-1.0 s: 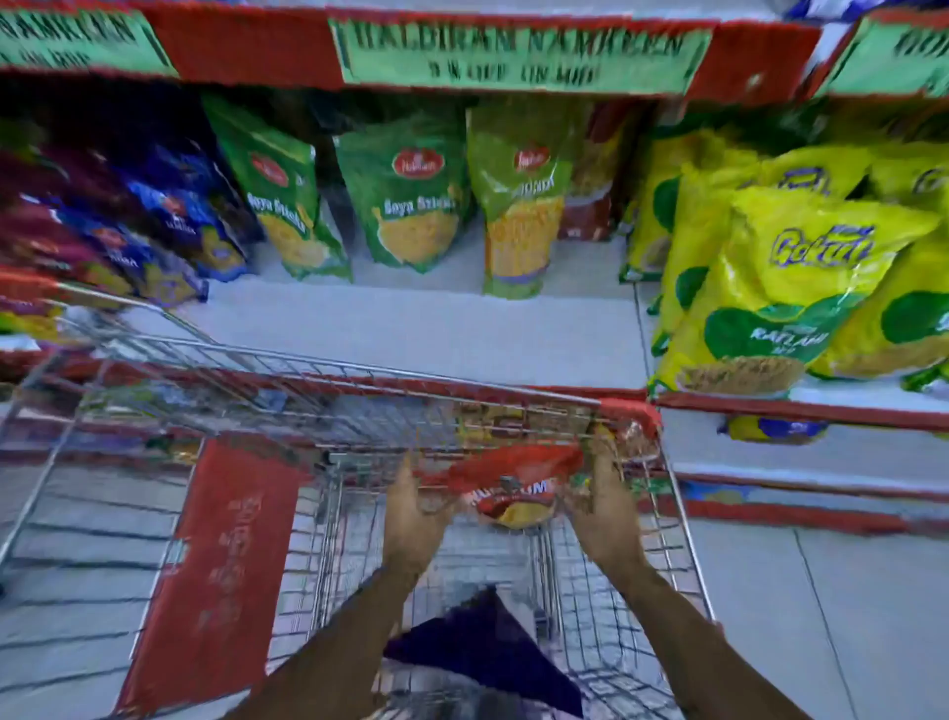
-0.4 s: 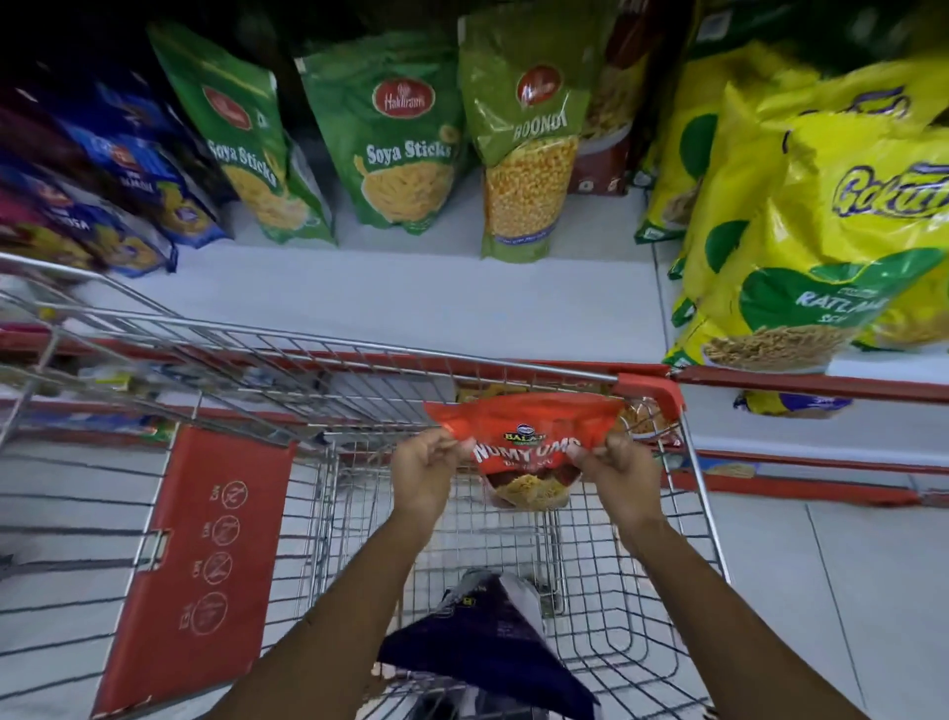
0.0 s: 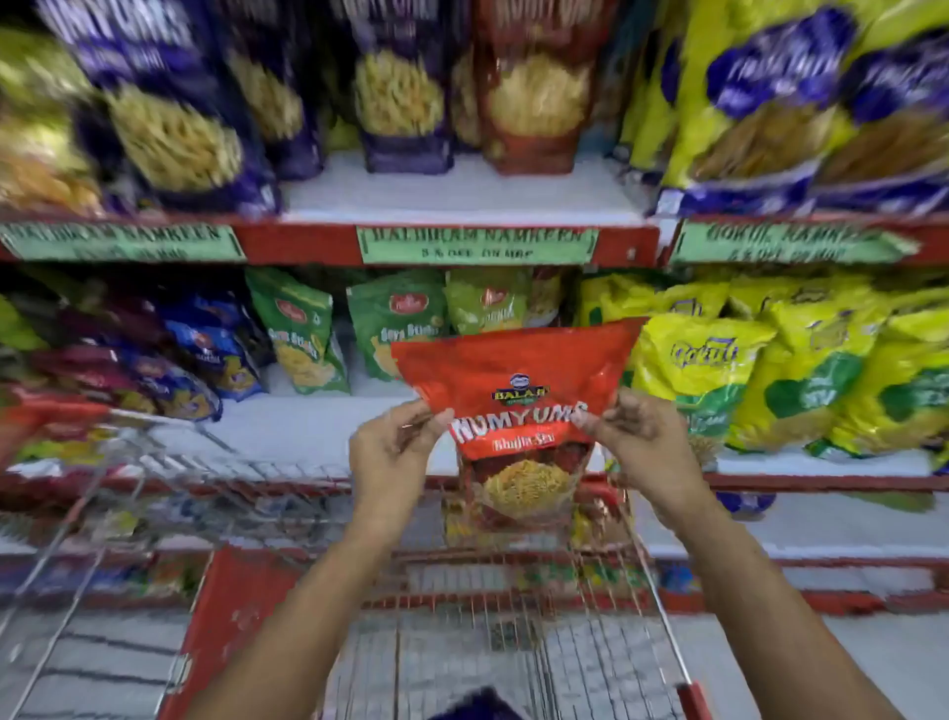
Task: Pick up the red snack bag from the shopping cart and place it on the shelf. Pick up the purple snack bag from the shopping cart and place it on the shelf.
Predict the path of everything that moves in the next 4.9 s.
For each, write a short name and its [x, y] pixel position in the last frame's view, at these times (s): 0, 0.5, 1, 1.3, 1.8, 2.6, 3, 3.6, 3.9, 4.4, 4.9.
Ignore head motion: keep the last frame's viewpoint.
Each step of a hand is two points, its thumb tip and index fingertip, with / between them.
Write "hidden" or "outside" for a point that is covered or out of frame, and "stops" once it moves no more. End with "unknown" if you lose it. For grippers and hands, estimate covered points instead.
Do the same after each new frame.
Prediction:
red Numyums snack bag: [517, 425] [542, 72] [552, 93] [551, 92] [557, 93] [578, 89] stops
purple Numyums snack bag: [479, 707] [479, 707] [479, 707] [479, 707] [479, 707] [479, 707] [479, 707] [479, 648] [484, 604] [450, 410] outside
left hand: [449, 413]/[441, 414] outside [495, 15]/[494, 17] [510, 52]/[507, 81] [520, 77]/[522, 89] [398, 599]/[397, 550] outside/[440, 690] [461, 659]/[460, 670] [462, 612]/[460, 615] [413, 422]/[416, 428] [279, 5]/[281, 39]
right hand: [576, 414]/[601, 432] outside [619, 34]/[630, 27] [603, 86]/[594, 93] [611, 96]/[596, 116] [544, 585]/[534, 528] outside/[523, 665] outside/[519, 676] [530, 634]/[522, 622] [512, 414]/[504, 427] [442, 51]/[443, 70]

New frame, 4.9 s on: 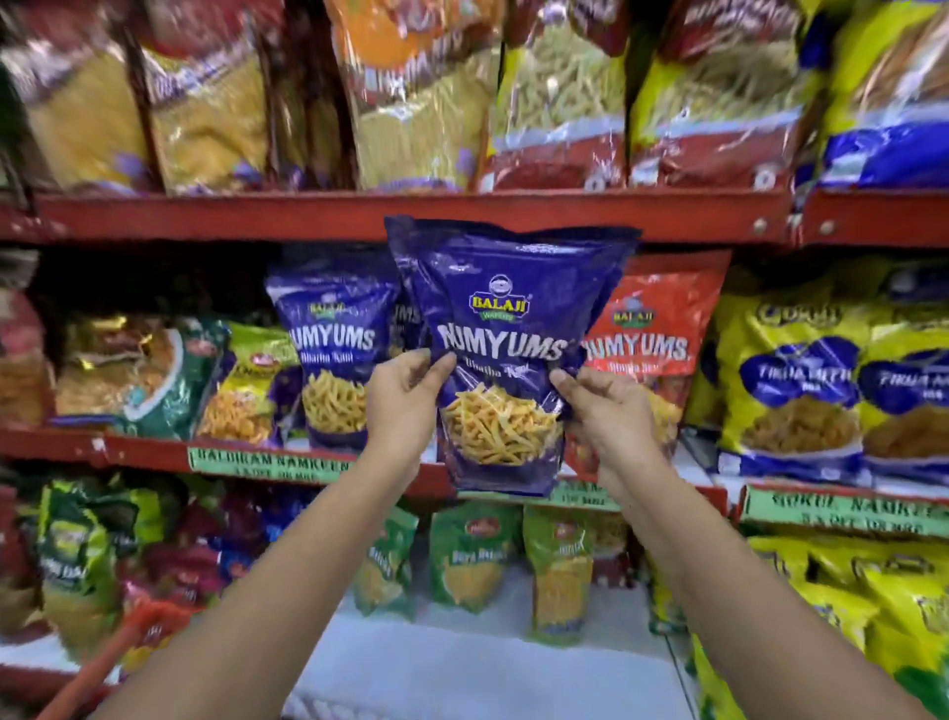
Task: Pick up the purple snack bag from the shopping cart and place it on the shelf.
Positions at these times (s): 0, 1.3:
purple Numyums snack bag: [504, 353] [474, 362]
left hand: [450, 354]/[442, 363] [441, 391]/[433, 398]
right hand: [549, 377]/[547, 384] [507, 384]/[512, 392]

